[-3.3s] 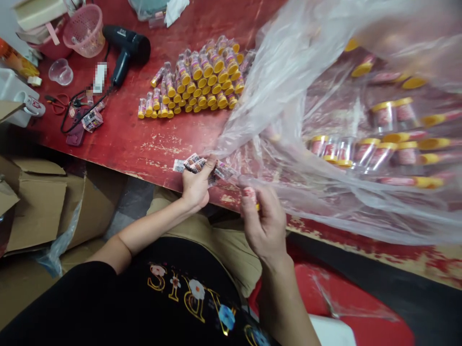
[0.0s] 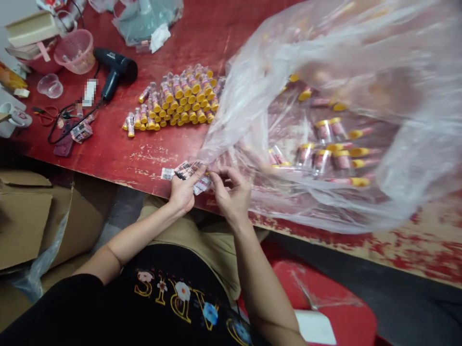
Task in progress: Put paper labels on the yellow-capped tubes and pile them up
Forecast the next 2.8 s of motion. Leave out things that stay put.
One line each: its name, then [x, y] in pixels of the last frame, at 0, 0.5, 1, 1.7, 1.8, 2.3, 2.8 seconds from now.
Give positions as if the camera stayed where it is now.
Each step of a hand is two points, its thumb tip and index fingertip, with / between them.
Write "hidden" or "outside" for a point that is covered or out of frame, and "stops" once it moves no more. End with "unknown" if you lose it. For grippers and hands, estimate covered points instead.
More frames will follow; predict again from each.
bunch of printed labels: [192, 175] [202, 171] [195, 176] [201, 182] [203, 182] [201, 189] [173, 172]
yellow-capped tube: [305, 157] [307, 152] [285, 165] [240, 191] [240, 193] [226, 189] [189, 167]
left hand: [212, 165]/[199, 166] [219, 155]/[205, 153] [213, 154]/[205, 157] [232, 175]/[215, 169] [233, 176]/[217, 169] [234, 196]/[214, 164] [194, 166]/[186, 160]
right hand: [208, 174]/[210, 181] [272, 144]/[292, 156] unknown

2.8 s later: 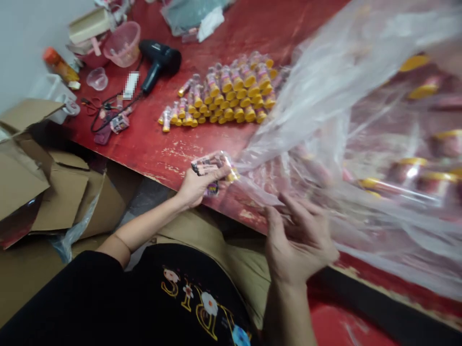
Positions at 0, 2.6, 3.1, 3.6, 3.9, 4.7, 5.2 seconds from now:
bunch of printed labels: [206, 170] [220, 183] [230, 181] [232, 191] [233, 187] [223, 163] [215, 120]
yellow-capped tube: [228, 167] [163, 107] stops
yellow-capped tube: hidden hidden [302, 195] [294, 213] [264, 204] [247, 164] [246, 128]
left hand: [234, 167]/[223, 159] [238, 168]/[227, 170] [256, 173]/[237, 172] [271, 184]/[249, 185] [279, 191]/[255, 188] [257, 165]/[238, 158] [236, 120]/[226, 120]

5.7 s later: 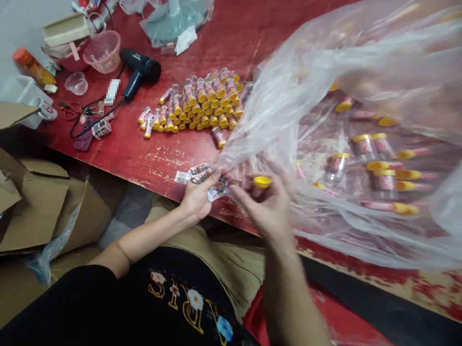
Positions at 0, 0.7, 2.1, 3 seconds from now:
bunch of printed labels: [207, 179] [203, 178] [226, 190] [227, 188]
yellow-capped tube: [260, 185] [257, 200] [275, 213] [270, 216]
left hand: [225, 165]/[218, 170] [231, 178]/[216, 173] [262, 197]/[239, 182] [264, 193]/[243, 174]
right hand: [239, 185]/[253, 179] [236, 183]/[238, 190] [267, 202]/[265, 212] [274, 236]/[281, 219]

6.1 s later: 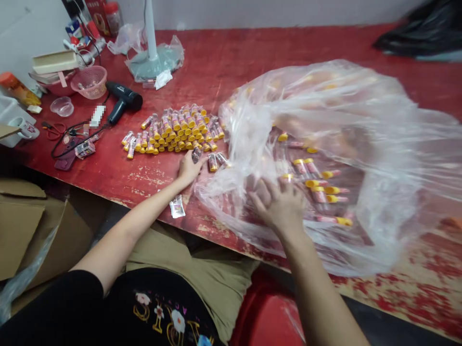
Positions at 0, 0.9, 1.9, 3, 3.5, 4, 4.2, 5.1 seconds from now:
bunch of printed labels: [196, 155] [182, 163] [172, 198] [171, 203] [204, 214] [230, 216] [234, 215] [247, 204]
single printed label: [177, 206] [177, 206] [178, 210] [203, 204] hidden hidden hidden hidden
large clear plastic bag of tubes: [325, 163] [343, 172] [342, 162] [353, 158] stops
left hand: [209, 157]/[200, 151] [192, 160]/[188, 167] [183, 191]/[182, 189] [175, 205]/[170, 203] [220, 212]/[209, 208] [249, 198]/[240, 203] [250, 201]/[239, 202] [287, 187]/[249, 192]
right hand: [254, 190]/[263, 176] [204, 163]/[214, 157] [250, 196]/[246, 190] [195, 202]/[197, 200] [212, 216]/[222, 213] [250, 212]/[250, 213] [273, 219]/[264, 215] [329, 182]/[347, 174]

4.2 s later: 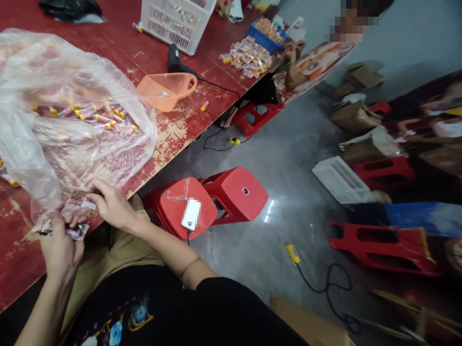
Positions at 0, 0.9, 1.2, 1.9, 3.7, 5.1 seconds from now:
bunch of printed labels: [64, 223] [58, 208] [50, 228] [17, 260] [34, 236] [10, 269]
yellow-capped tube: hidden [108, 133] [82, 191] [38, 236] outside outside
yellow-capped tube: hidden hidden hidden hidden [116, 153] [38, 244]
left hand: [59, 203]/[62, 209] [51, 179]/[55, 198] [39, 198]/[52, 212] [29, 241]/[33, 219] [34, 214]/[39, 219] [16, 254]/[42, 238]
right hand: [86, 196]/[80, 200] [98, 144]/[101, 133] [77, 198]/[86, 179] [63, 229]/[54, 229] [106, 158]/[110, 160] [62, 243]/[47, 242]

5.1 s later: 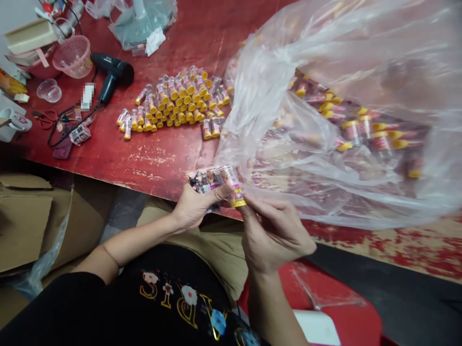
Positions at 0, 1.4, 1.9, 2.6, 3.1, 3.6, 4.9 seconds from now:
bunch of printed labels: [204, 182] [224, 164] [232, 173] [231, 189] [229, 194] [222, 185] [226, 193]
yellow-capped tube: hidden hidden [278, 183] [334, 217] [303, 220] [303, 218] [270, 207]
left hand: [241, 186]/[226, 180] [233, 149]/[249, 153] [274, 166]/[232, 160] [264, 170]/[240, 182] [266, 183]/[242, 187] [253, 174]/[240, 174] [260, 184]/[241, 185]

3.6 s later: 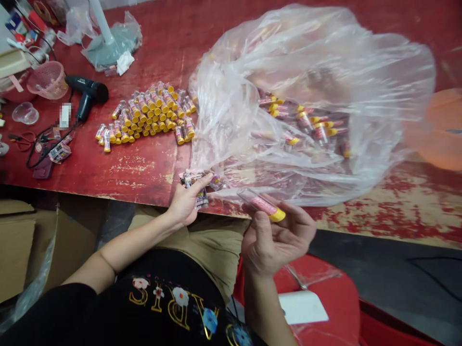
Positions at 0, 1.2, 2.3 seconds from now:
yellow-capped tube: [263, 205] [239, 200] hidden
left hand: [218, 173]/[211, 174] [224, 180]/[213, 183] [214, 171]/[214, 170]
right hand: [257, 211]/[279, 208] [227, 192]/[228, 197] unknown

